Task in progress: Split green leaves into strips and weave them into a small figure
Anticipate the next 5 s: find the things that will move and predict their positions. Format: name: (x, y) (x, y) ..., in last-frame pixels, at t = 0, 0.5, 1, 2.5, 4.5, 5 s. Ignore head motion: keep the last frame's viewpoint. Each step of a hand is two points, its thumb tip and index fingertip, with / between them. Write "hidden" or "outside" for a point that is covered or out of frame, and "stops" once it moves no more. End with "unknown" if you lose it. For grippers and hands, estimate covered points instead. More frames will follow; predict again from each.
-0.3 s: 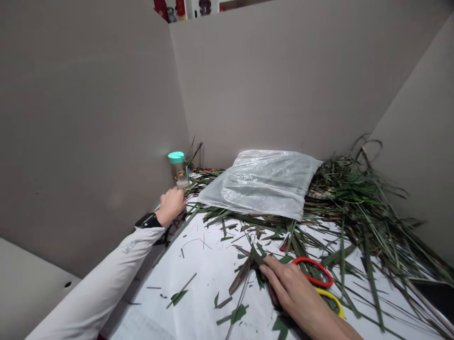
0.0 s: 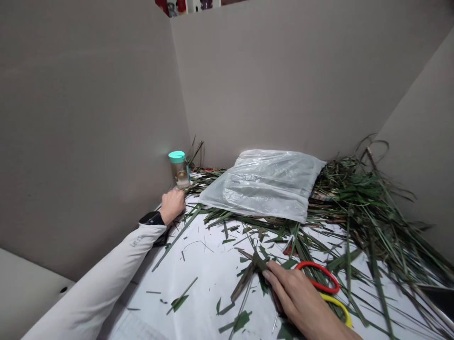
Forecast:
partly woven folded leaf figure: (260, 263) (259, 263) (259, 262) (273, 297) stops
long green leaf blade: hidden hidden hidden (200, 185) hidden (295, 312)
left hand: (186, 202)/(183, 195) (177, 200)/(174, 194) (178, 196)/(173, 190) (197, 193)/(194, 186) unknown
right hand: (265, 269)/(267, 285) (265, 270)/(270, 288) (264, 270)/(270, 288) (254, 206)/(239, 193) (271, 234)/(271, 186) (312, 330)/(295, 268)

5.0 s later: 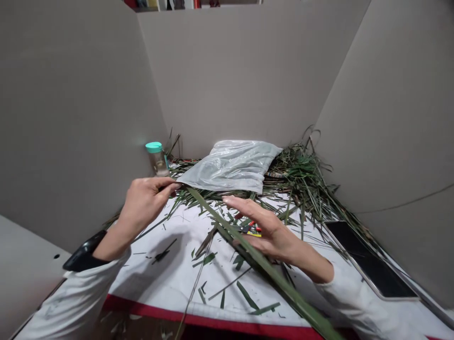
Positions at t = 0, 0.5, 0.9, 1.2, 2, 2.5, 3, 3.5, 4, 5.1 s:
long green leaf blade: (238, 238) (247, 202) (257, 199) (267, 199) (284, 195) (300, 197) (283, 191) (288, 195) (284, 186) (257, 183)
left hand: (176, 184)/(181, 189) (216, 206)/(219, 208) (222, 205)/(227, 195) (231, 206)/(234, 204) (243, 200)/(240, 210) (257, 207)/(252, 215) (242, 206)/(232, 214) (243, 205)/(235, 214) (240, 198)/(232, 201) (227, 195)/(223, 201)
right hand: (236, 233)/(224, 199) (267, 197)/(262, 196) (276, 190)/(274, 191) (278, 190)/(277, 192) (284, 191)/(282, 194) (264, 202)/(265, 206) (285, 185)/(287, 188) (280, 191)/(283, 198) (300, 176)/(294, 186) (296, 205)/(292, 210)

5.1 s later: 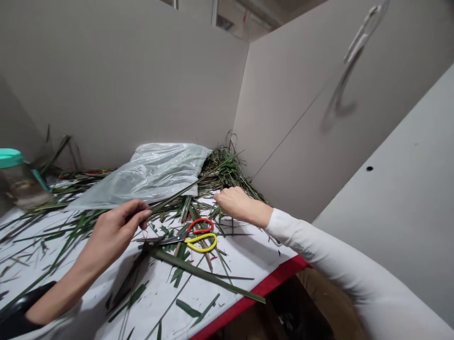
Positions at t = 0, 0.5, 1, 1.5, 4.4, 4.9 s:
long green leaf blade: (186, 190) (189, 186) (211, 185) (218, 197) stops
left hand: (150, 212)/(146, 220) (154, 213)/(155, 216) (172, 224)/(166, 227) (184, 237)/(180, 235) unknown
right hand: (224, 202)/(222, 207) (200, 231)/(198, 234) (200, 223)/(200, 223) (197, 236)/(190, 238) (196, 249)/(188, 253) (195, 254)/(192, 265)

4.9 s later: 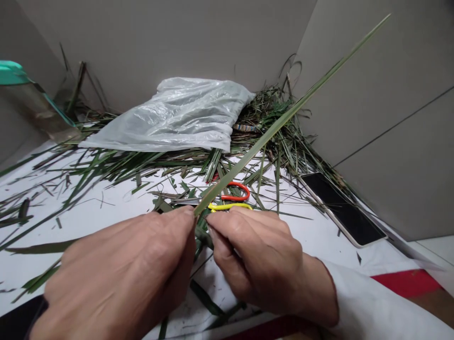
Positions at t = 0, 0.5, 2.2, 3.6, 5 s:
long green leaf blade: (270, 135) (266, 165) (227, 146) (274, 156) (370, 120)
right hand: (220, 236)/(212, 253) (221, 234)/(211, 245) (340, 127)/(337, 130) (285, 139)/(274, 148) (260, 176)/(250, 181)

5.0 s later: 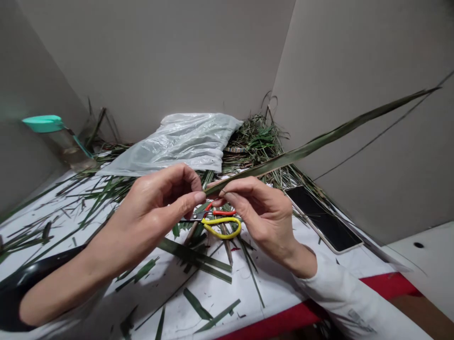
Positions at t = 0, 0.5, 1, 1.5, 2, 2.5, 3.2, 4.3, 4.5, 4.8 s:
long green leaf blade: (284, 160) (281, 165) (280, 163) (280, 158) (257, 169) (246, 167) (232, 184) (226, 155) (228, 165) (233, 186)
left hand: (210, 192)/(197, 202) (212, 200)/(200, 206) (210, 201)/(203, 204) (207, 198)/(201, 198) (205, 202)/(203, 204) (203, 195)/(209, 191) (180, 211)/(188, 213) (208, 178)/(195, 185) (222, 184)/(209, 189) (221, 194)/(215, 202)
right hand: (227, 195)/(220, 199) (224, 208)/(214, 213) (228, 207)/(217, 211) (229, 207)/(217, 207) (238, 191)/(231, 194) (247, 177)/(241, 182) (289, 152)/(281, 154) (265, 152)/(267, 145) (238, 170)/(230, 170) (237, 174)/(232, 183)

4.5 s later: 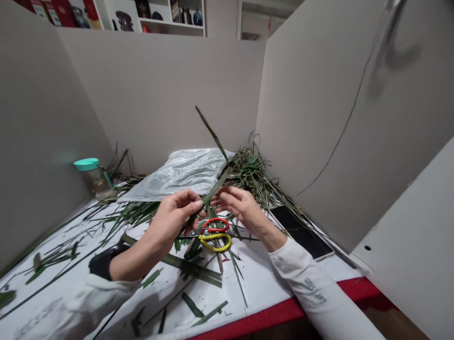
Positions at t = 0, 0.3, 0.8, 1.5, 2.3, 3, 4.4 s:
long green leaf blade: (214, 190) (218, 204) (223, 207) (228, 211) (227, 215) (225, 210) (205, 224)
thin split leaf strip: hidden hidden (75, 163) outside (87, 212) hidden hidden
left hand: (210, 202)/(202, 206) (210, 210)/(207, 215) (67, 189)/(65, 193) outside (85, 226)/(80, 223) (136, 245)/(135, 244) (205, 235)/(200, 242)
right hand: (220, 193)/(217, 193) (219, 195)/(219, 202) unknown

